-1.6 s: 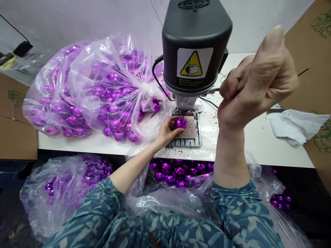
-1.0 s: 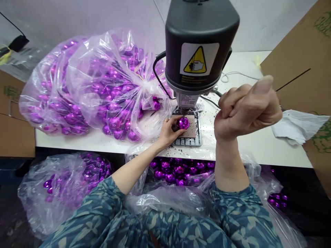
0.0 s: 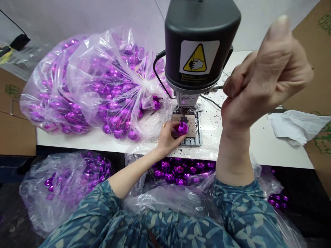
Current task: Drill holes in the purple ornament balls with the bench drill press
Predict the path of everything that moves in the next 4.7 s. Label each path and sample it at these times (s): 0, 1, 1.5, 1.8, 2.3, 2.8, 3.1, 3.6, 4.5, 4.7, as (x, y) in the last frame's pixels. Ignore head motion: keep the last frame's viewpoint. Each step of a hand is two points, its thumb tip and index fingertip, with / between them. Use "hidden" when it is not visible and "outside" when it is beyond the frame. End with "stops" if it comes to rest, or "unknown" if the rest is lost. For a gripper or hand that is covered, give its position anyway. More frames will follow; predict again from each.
drill press feed lever: (222, 87) (221, 86) (221, 87) (224, 88) (224, 88) (221, 94) (220, 98) (223, 86) (222, 81) (222, 81)
purple ornament ball: (156, 105) (155, 103) (167, 123) (179, 121) (186, 123) (185, 122) (185, 122) (184, 123) hidden hidden
left hand: (187, 137)/(182, 126) (160, 104)/(159, 99) (168, 119)/(167, 113) (181, 123)/(174, 116) (186, 130)/(183, 118) (187, 130)/(181, 118) (188, 130)/(182, 118) (186, 130)/(180, 119) (153, 111)/(155, 105) (153, 106)/(154, 101)
right hand: (280, 33)/(238, 84) (290, 29)/(238, 78) (292, 31)/(239, 79) (293, 36)/(237, 71) (285, 43)/(236, 71) (268, 83)/(235, 116) (245, 106)/(227, 122) (285, 32)/(241, 87) unknown

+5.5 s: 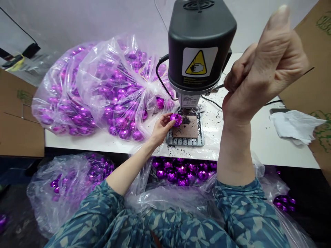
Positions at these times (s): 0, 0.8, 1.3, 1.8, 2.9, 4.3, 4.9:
drill press feed lever: (223, 85) (225, 86) (223, 88) (220, 95) (221, 86) (222, 84) (225, 86)
purple ornament ball: (176, 120) (187, 123) (186, 123) (186, 123) (183, 126) hidden hidden
purple ornament ball: (160, 103) (160, 103) (160, 103) (160, 103) (160, 103) (173, 121) (182, 121)
left hand: (175, 120)/(173, 114) (188, 130)/(183, 119) (188, 130)/(183, 120) (189, 130)/(184, 120) (188, 134)/(181, 126) (170, 123)/(170, 115) (184, 126)/(179, 116)
right hand: (279, 20)/(239, 61) (277, 30)/(237, 67) (271, 39)/(233, 69) (263, 75)/(235, 112) (277, 32)/(239, 78) (281, 15)/(241, 72) (283, 23)/(241, 75)

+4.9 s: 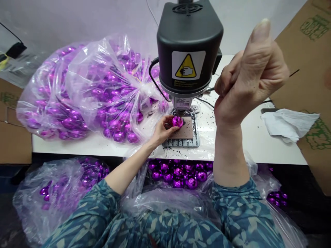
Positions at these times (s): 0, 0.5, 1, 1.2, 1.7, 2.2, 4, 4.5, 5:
drill press feed lever: (214, 89) (214, 89) (215, 83) (215, 84) (210, 95) (210, 100) (211, 88) (210, 90) (212, 91)
purple ornament ball: (177, 122) (175, 120) (177, 122) (180, 125) (180, 124) (180, 124) (159, 186) stops
purple ornament ball: hidden hidden hidden hidden hidden hidden hidden (154, 118) (169, 124)
left hand: (179, 127)/(174, 117) (178, 124)/(171, 117) (180, 127)/(175, 118) (183, 130)/(178, 120) (184, 131)/(179, 120) (185, 131)/(179, 120) (169, 109)/(169, 102) (148, 110)/(155, 109) (166, 117)/(169, 115)
right hand: (264, 29)/(229, 77) (267, 25)/(230, 79) outside/(240, 53) (265, 2)/(238, 54) (254, 64)/(226, 109) (236, 106)/(228, 121) (261, 36)/(227, 90) (263, 41)/(228, 90) (260, 47)/(229, 92)

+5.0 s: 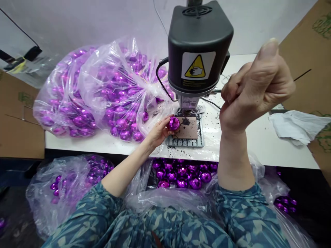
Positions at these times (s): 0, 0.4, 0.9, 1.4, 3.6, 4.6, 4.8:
purple ornament ball: (174, 124) (178, 120) (183, 122) (186, 124) (181, 182) hidden hidden
purple ornament ball: hidden hidden hidden hidden hidden (167, 119) (174, 125)
left hand: (171, 117)/(174, 115) (177, 120)/(174, 113) (186, 127)/(180, 117) (190, 131)/(184, 120) (179, 197)/(192, 192) (162, 113)/(169, 113) (173, 121)/(174, 117)
right hand: (271, 48)/(238, 92) (272, 50)/(237, 94) (268, 53)/(238, 93) (285, 52)/(241, 95) (261, 38)/(246, 69) (271, 32)/(240, 70) (272, 32)/(239, 74)

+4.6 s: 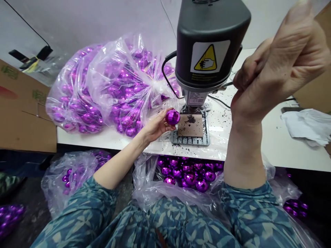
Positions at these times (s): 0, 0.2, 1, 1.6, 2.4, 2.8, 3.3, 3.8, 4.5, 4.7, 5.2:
drill press feed lever: (232, 83) (233, 85) (238, 87) (236, 88) (228, 98) (233, 87) (231, 86) (231, 83) (233, 85) (234, 86) (235, 87)
purple ornament ball: (173, 117) (179, 123) (187, 123) (191, 123) (191, 122) (187, 127) (181, 169) hidden hidden hidden hidden
purple ornament ball: hidden hidden hidden hidden hidden hidden hidden hidden (176, 122) (180, 119) (189, 122)
left hand: (167, 111)/(174, 110) (178, 119)/(180, 115) (190, 129)/(187, 117) (193, 129)/(189, 117) (194, 130)/(189, 117) (193, 135)/(185, 124) (178, 173)/(184, 169) (161, 104)/(164, 100) (174, 119)/(176, 113) (182, 122)/(178, 112) (191, 128)/(187, 116)

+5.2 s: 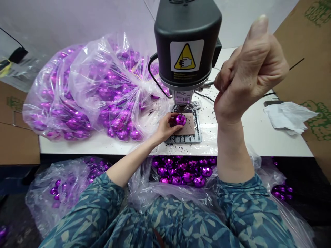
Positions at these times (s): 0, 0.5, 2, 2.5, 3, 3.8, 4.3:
drill press feed lever: (214, 83) (213, 85) hidden (213, 76) (214, 71) (215, 78) (216, 80)
purple ornament ball: (180, 120) (182, 121) (194, 152) hidden hidden hidden hidden
purple ornament ball: hidden hidden hidden hidden hidden (172, 122) (177, 118)
left hand: (182, 126)/(179, 115) (186, 127)/(180, 115) (197, 160)/(197, 147) (172, 131)/(178, 131) (160, 96)/(161, 95) (168, 119)/(171, 114) (178, 120)/(173, 113)
right hand: (279, 30)/(228, 73) (273, 41)/(231, 89) unknown

